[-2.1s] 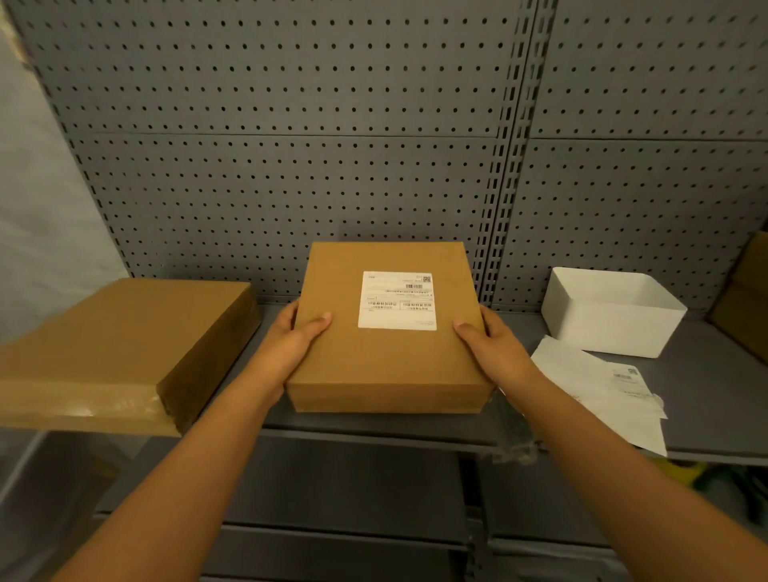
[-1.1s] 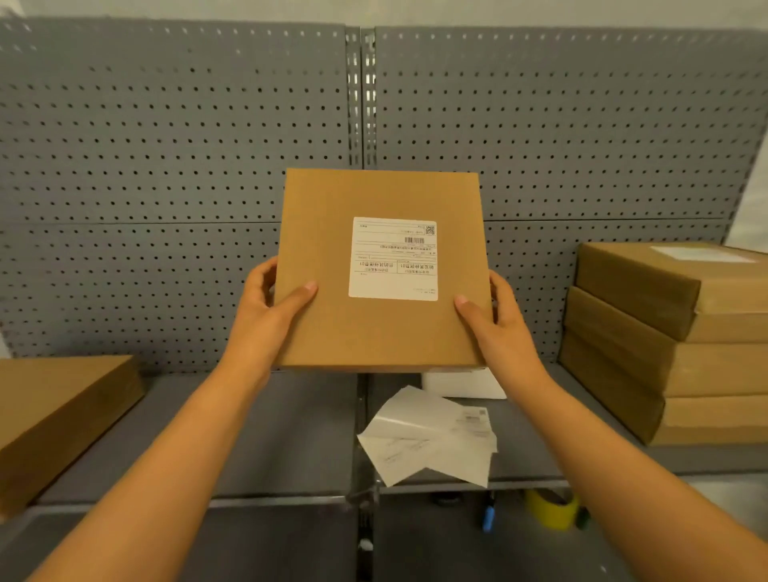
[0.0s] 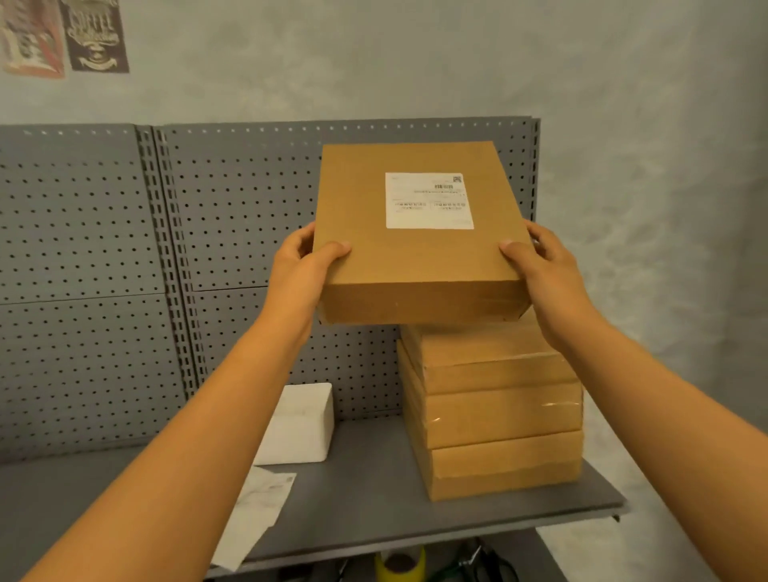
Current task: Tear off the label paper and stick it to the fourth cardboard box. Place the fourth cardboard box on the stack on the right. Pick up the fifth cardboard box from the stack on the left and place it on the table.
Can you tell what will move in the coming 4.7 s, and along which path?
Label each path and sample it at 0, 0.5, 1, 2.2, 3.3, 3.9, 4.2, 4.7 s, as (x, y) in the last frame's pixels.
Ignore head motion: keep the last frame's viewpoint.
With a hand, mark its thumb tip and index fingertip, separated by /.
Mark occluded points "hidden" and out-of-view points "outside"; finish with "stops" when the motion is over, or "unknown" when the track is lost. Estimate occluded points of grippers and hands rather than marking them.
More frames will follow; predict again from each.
brown cardboard box: (422, 234) (472, 270) (464, 287) (489, 282) stops
left hand: (344, 240)/(326, 221) (446, 258)/(422, 254) (437, 256)/(425, 263) (374, 318)/(360, 293) outside outside outside outside
right hand: (507, 237)/(517, 217) (577, 252)/(577, 238) (565, 246)/(554, 246) (415, 314)/(397, 276) (73, 477)/(65, 433) outside outside outside

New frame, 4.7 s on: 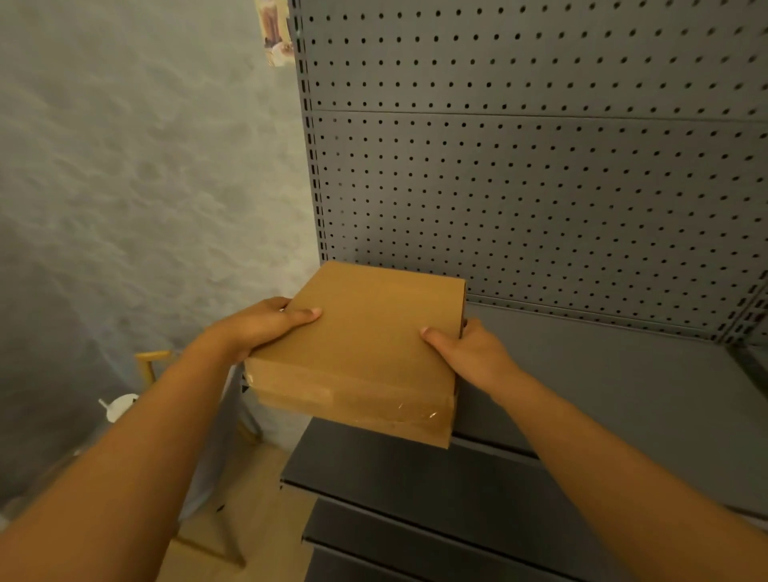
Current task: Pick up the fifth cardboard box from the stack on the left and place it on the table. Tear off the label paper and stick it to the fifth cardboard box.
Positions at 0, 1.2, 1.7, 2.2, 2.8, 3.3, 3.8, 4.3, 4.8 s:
brown cardboard box: (362, 350) (627, 324) (632, 380) (641, 385) stops
left hand: (320, 306)/(307, 311) (649, 315)/(579, 287) (672, 357)/(611, 339) (666, 362)/(612, 352) outside outside outside outside outside
right hand: (420, 325)/(447, 323) outside outside outside outside outside outside outside outside

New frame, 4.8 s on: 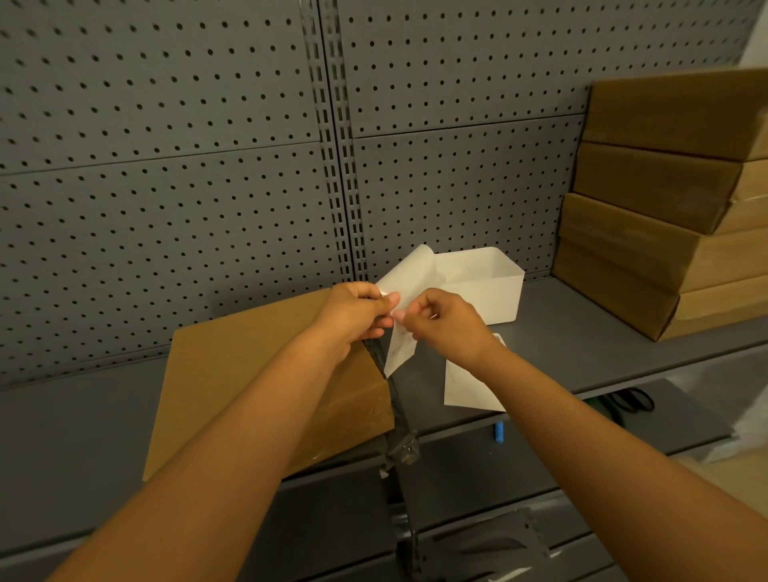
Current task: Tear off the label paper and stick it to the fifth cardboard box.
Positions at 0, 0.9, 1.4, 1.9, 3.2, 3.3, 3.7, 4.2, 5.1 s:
white printed shipping label: (403, 340) (396, 327) (412, 322) (427, 329) (486, 329) (492, 330) (493, 329) (449, 292) (374, 273)
white label backing paper: (408, 278) (380, 291) (356, 298) (345, 295) (468, 216) (468, 236) (451, 257) stops
left hand: (399, 294)/(393, 300) (363, 290)/(356, 294) (323, 285)/(318, 293) (302, 274)/(294, 278) (450, 192)/(443, 198) (452, 214)/(444, 217) (432, 255)/(434, 263) (457, 258)/(451, 266) (348, 265)/(345, 263)
right hand: (394, 310)/(408, 318) (413, 326)/(409, 332) (449, 333)/(449, 340) (471, 341)/(474, 346) (491, 312)/(487, 315) (495, 312)/(492, 316) (491, 310)/(489, 313) (461, 278)/(456, 279) (409, 277)/(419, 281)

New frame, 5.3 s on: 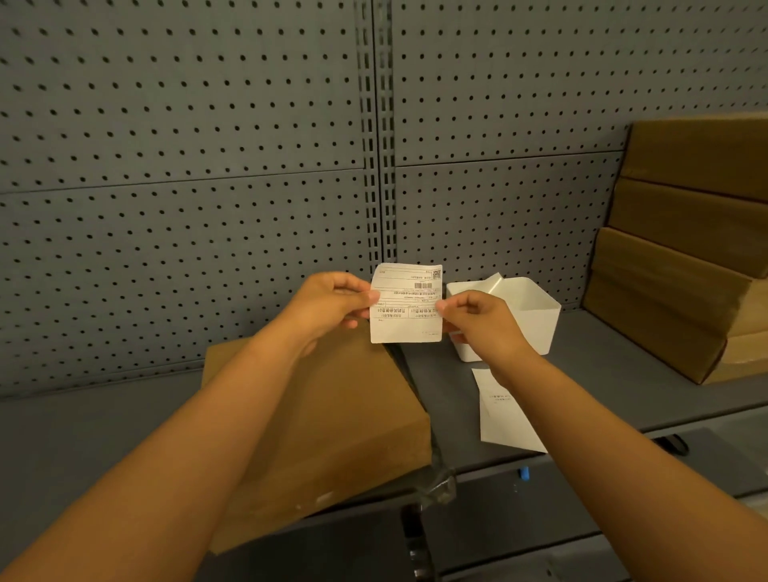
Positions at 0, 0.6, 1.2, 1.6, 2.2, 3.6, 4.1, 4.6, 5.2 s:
white printed shipping label: (406, 304) (325, 303) (303, 357) (303, 372) (305, 373) (297, 378) stops
left hand: (376, 294)/(374, 292) (287, 299)/(285, 299) (262, 359)/(245, 350) (262, 366)/(243, 360) (266, 369)/(250, 365) (270, 366)/(274, 366) (260, 370)/(258, 386) (277, 387)/(279, 370) (280, 407)/(281, 383)
right hand: (440, 299)/(441, 309) (366, 298)/(366, 313) (340, 345)/(352, 353) (336, 359)/(347, 367) (341, 361)/(348, 367) (312, 359)/(311, 352) (323, 359)/(328, 367) (321, 376)/(315, 360) (330, 397)/(319, 367)

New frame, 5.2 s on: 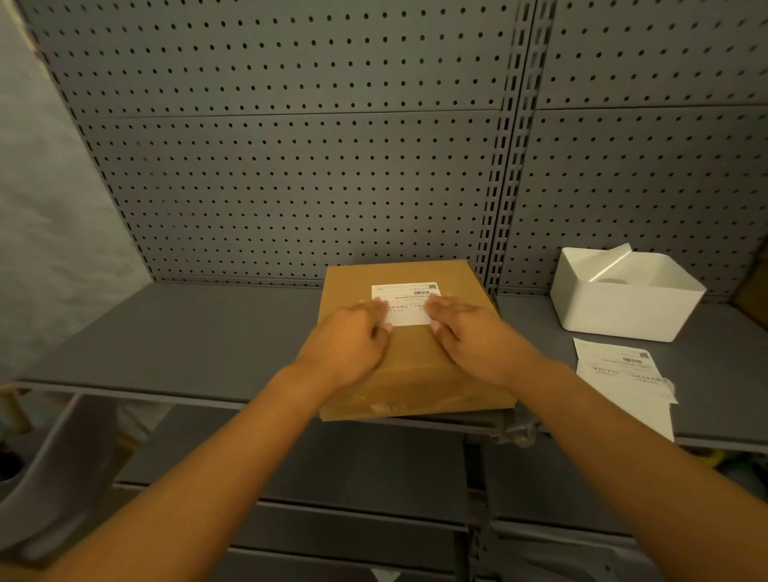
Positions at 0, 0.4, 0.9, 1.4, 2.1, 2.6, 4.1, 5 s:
left hand: (389, 321)/(390, 303) (402, 331)/(407, 307) (377, 315)/(381, 301) (371, 302)/(366, 307) (373, 287)/(373, 300) (368, 285)/(371, 290) (388, 327)/(388, 312) (390, 302)/(394, 283)
right hand: (432, 323)/(425, 297) (413, 335)/(403, 310) (444, 316)/(438, 300) (438, 305)/(434, 293) (426, 293)/(426, 287) (420, 291)/(424, 297) (441, 325)/(431, 306) (433, 310)/(428, 299)

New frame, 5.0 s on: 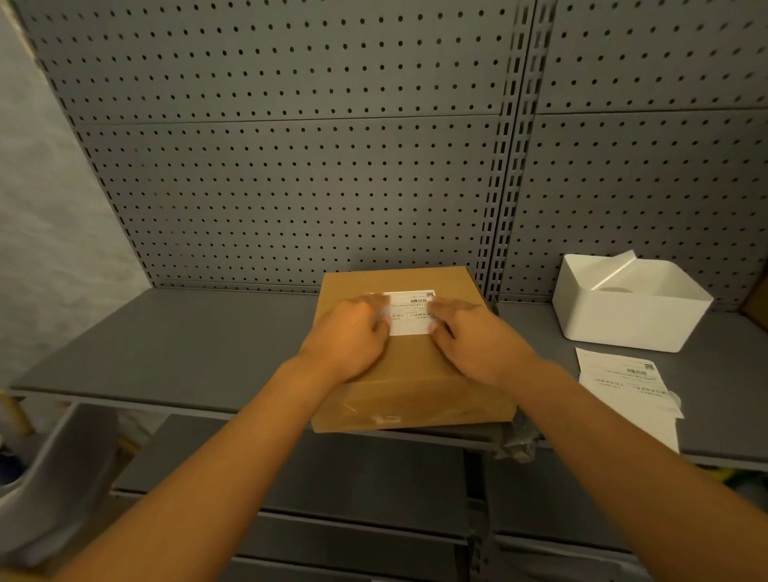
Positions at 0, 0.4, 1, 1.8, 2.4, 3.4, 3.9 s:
brown cardboard box: (408, 350) (408, 350) (406, 344) (391, 243) (578, 133) hidden hidden
left hand: (385, 312)/(390, 292) (390, 307)/(390, 288) (339, 312)/(329, 320) (312, 234)/(293, 208) (447, 138)/(418, 107) outside unknown
right hand: (430, 320)/(425, 308) (403, 313)/(402, 291) (464, 311)/(477, 312) (476, 240)/(502, 222) (692, 164)/(740, 114) unknown

